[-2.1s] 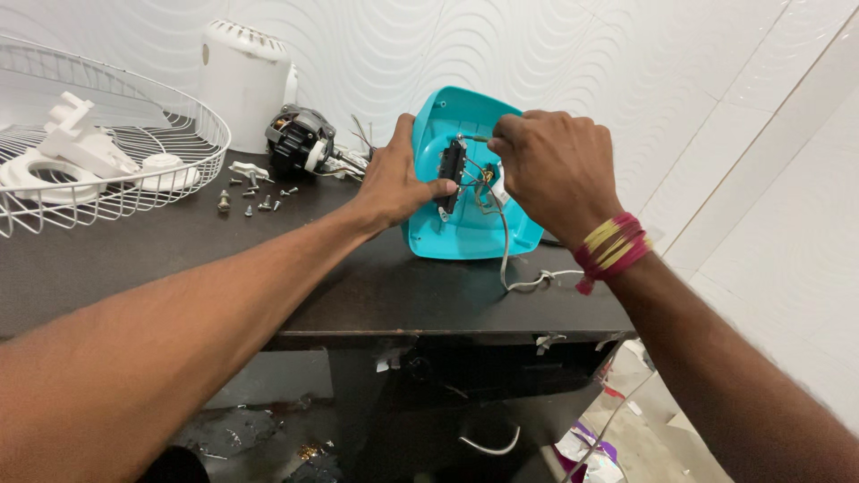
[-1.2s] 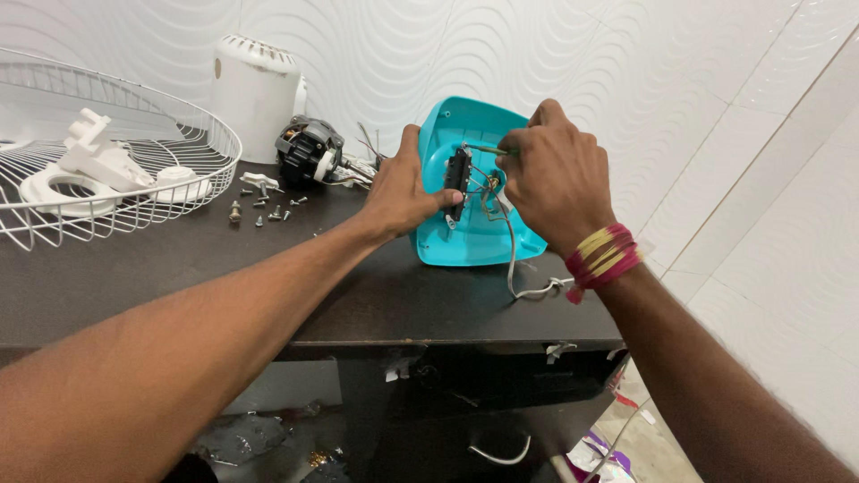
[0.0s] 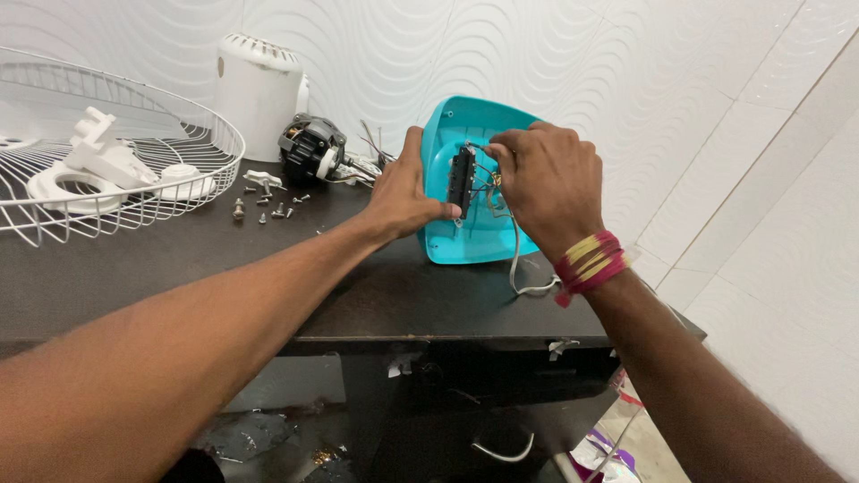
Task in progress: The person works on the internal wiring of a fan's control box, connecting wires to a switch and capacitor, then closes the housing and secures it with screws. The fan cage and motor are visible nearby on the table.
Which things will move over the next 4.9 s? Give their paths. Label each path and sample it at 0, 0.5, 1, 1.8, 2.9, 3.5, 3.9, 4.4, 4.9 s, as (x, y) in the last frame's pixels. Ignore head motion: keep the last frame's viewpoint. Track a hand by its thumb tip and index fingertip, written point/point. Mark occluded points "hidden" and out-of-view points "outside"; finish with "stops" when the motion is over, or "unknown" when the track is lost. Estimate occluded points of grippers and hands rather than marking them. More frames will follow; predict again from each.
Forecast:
green-handled screwdriver: (487, 150) (489, 149) (486, 149) (491, 292) (470, 284) stops
left hand: (456, 216)/(428, 151) (458, 215)/(432, 148) (459, 218)/(434, 146) (461, 216)/(434, 149) (455, 216)/(432, 170) (455, 217)/(433, 171) (457, 188)/(418, 147) (448, 156)/(408, 119) (415, 115)/(381, 92)
right hand: (488, 141)/(495, 148) (501, 156)/(493, 151) (499, 148)/(495, 161) (473, 278)/(477, 280) (468, 248)/(467, 217) (397, 296)/(383, 269) (342, 289)/(328, 254) (331, 275)/(312, 227) (292, 267)/(259, 221)

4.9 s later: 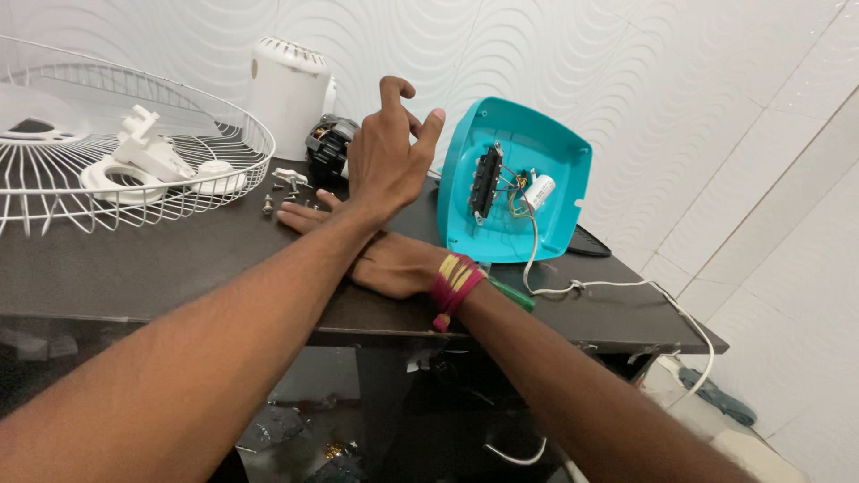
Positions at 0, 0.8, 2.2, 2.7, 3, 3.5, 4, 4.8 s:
left hand: (438, 114)/(406, 90) (472, 184)/(437, 137) (473, 212)/(456, 181) stops
right hand: (316, 259)/(285, 214) (442, 250)/(433, 238) (487, 222)/(492, 218) stops

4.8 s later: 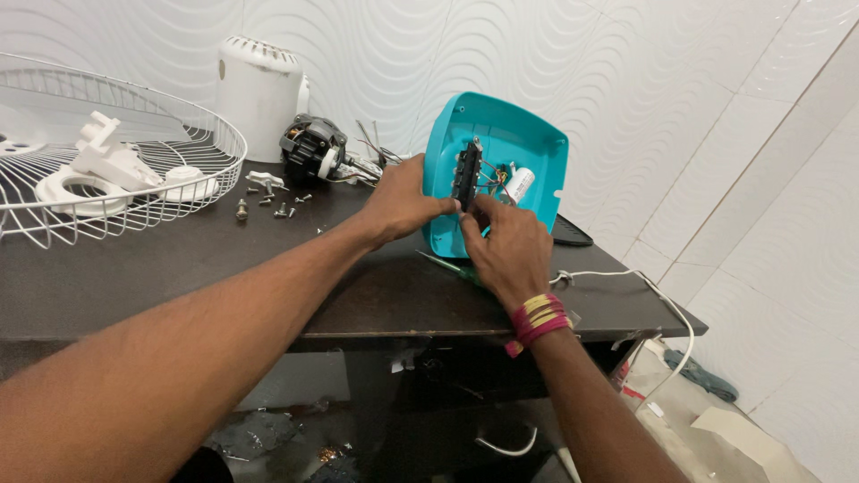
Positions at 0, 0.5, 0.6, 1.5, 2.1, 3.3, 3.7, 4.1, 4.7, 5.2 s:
green-handled screwdriver: (466, 274) (454, 270) (457, 272) (516, 244) (517, 247) (512, 232) (513, 242) (519, 238) stops
right hand: (462, 213)/(472, 219) (459, 279)/(475, 271) (463, 276)/(474, 270) (502, 239)/(510, 233) (500, 240)/(506, 236) (490, 223)/(499, 232) (495, 228)/(505, 237) (497, 227)/(508, 234) (499, 234)/(513, 227) (496, 218)/(509, 227)

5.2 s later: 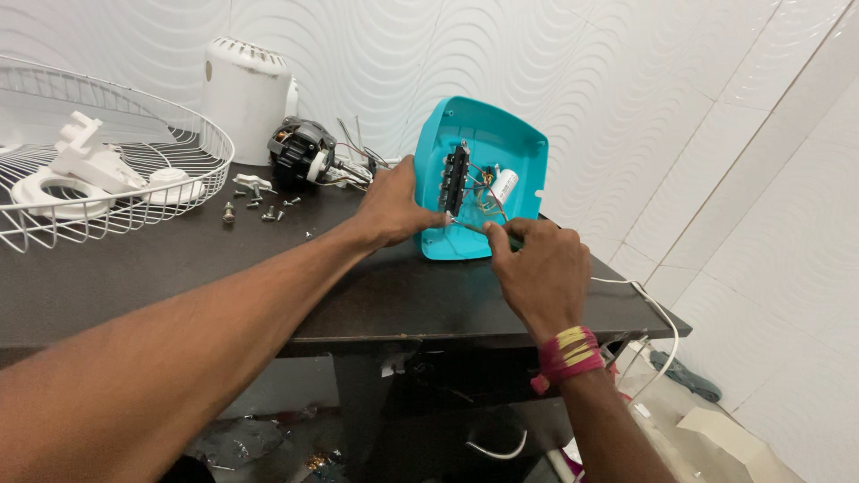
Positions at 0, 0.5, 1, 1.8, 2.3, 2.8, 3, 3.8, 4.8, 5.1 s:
right hand: (489, 223)/(503, 233) (484, 237)/(500, 239) (493, 230)/(504, 228) (498, 244)/(506, 232) (499, 238)/(503, 229) (495, 227)/(504, 224) (491, 220)/(504, 226) (499, 232)/(507, 227) (498, 213)/(519, 229) (487, 230)/(503, 228)

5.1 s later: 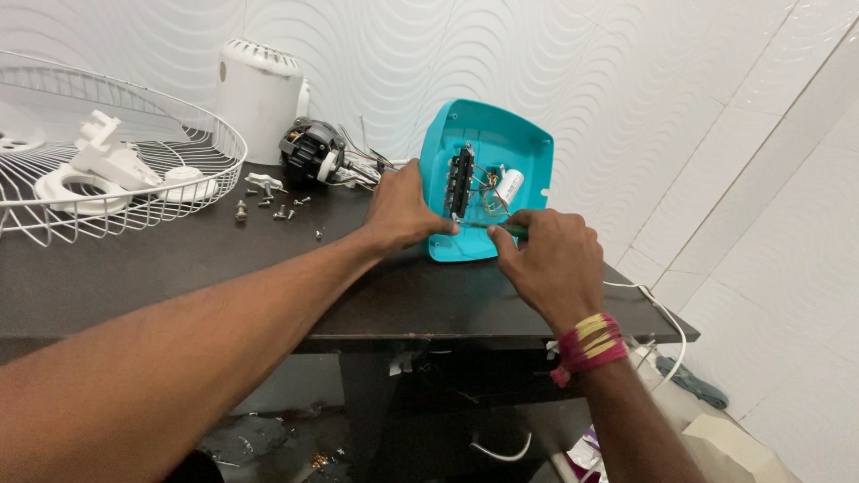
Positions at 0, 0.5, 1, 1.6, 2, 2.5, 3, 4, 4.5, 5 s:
green-handled screwdriver: (507, 229) (481, 233) (479, 235) (478, 231) (478, 238) (475, 250) (415, 270) (408, 273) stops
black vented cover plate: hidden (566, 233) (566, 233) (566, 233) (566, 233) (566, 233) (566, 233) (552, 230) (553, 229) (573, 211)
left hand: (456, 233)/(423, 178) (456, 227)/(425, 179) (455, 229)/(425, 181) (455, 226)/(425, 178) (456, 226)/(425, 178) (455, 226)/(426, 178) (443, 149)/(421, 174) (424, 135)/(417, 159) (420, 134)/(411, 150) (419, 133)/(411, 149)
right hand: (493, 230)/(508, 228) (490, 235)/(501, 250) (490, 234)/(495, 271) (485, 233)/(491, 246) (493, 232)/(485, 263) (492, 251)/(485, 258) (406, 279)/(397, 257) (540, 246)/(538, 226) (562, 227)/(559, 223) (596, 200)/(595, 201)

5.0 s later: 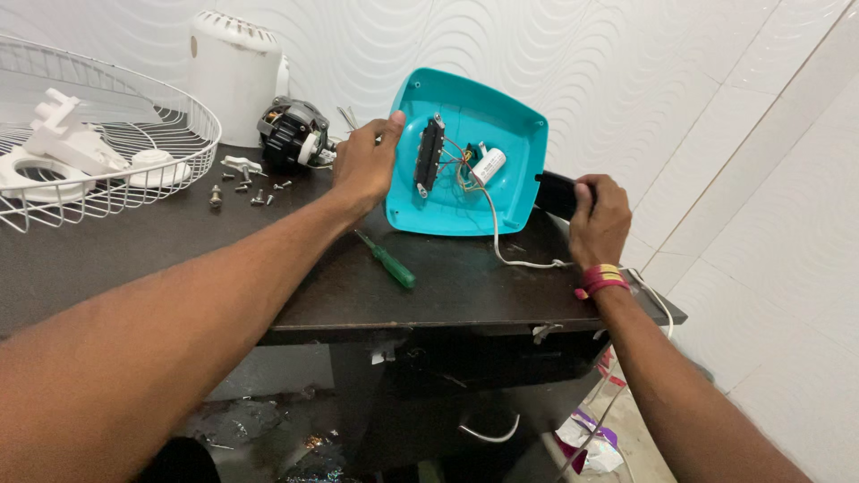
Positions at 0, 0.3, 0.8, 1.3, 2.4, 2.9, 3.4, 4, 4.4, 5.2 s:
black vented cover plate: (560, 196) (548, 219) (541, 219) (568, 191) (603, 151) (476, 170) (433, 136) (353, 99) (383, 100) (447, 149)
white power cord: (557, 263) (557, 263) (557, 263) (557, 263) (557, 263) (557, 263) (557, 263) (547, 182) (533, 176) (559, 190)
left hand: (400, 114)/(394, 132) (400, 113)/(393, 139) (402, 112)/(394, 146) (405, 113)/(386, 136) (403, 99)/(373, 100) (420, 114)/(422, 125) (335, 84)/(348, 105) (274, 106)/(290, 144) (279, 104)/(296, 143) (338, 74)/(351, 128)
right hand: (583, 184)/(582, 186) (532, 217)/(536, 210) (528, 235)/(533, 228) (606, 188)/(609, 190) (669, 217)/(650, 206) (593, 161)/(578, 171) (575, 262)/(564, 242) (552, 187)/(550, 183) (540, 179)/(540, 170) (545, 195)/(535, 186)

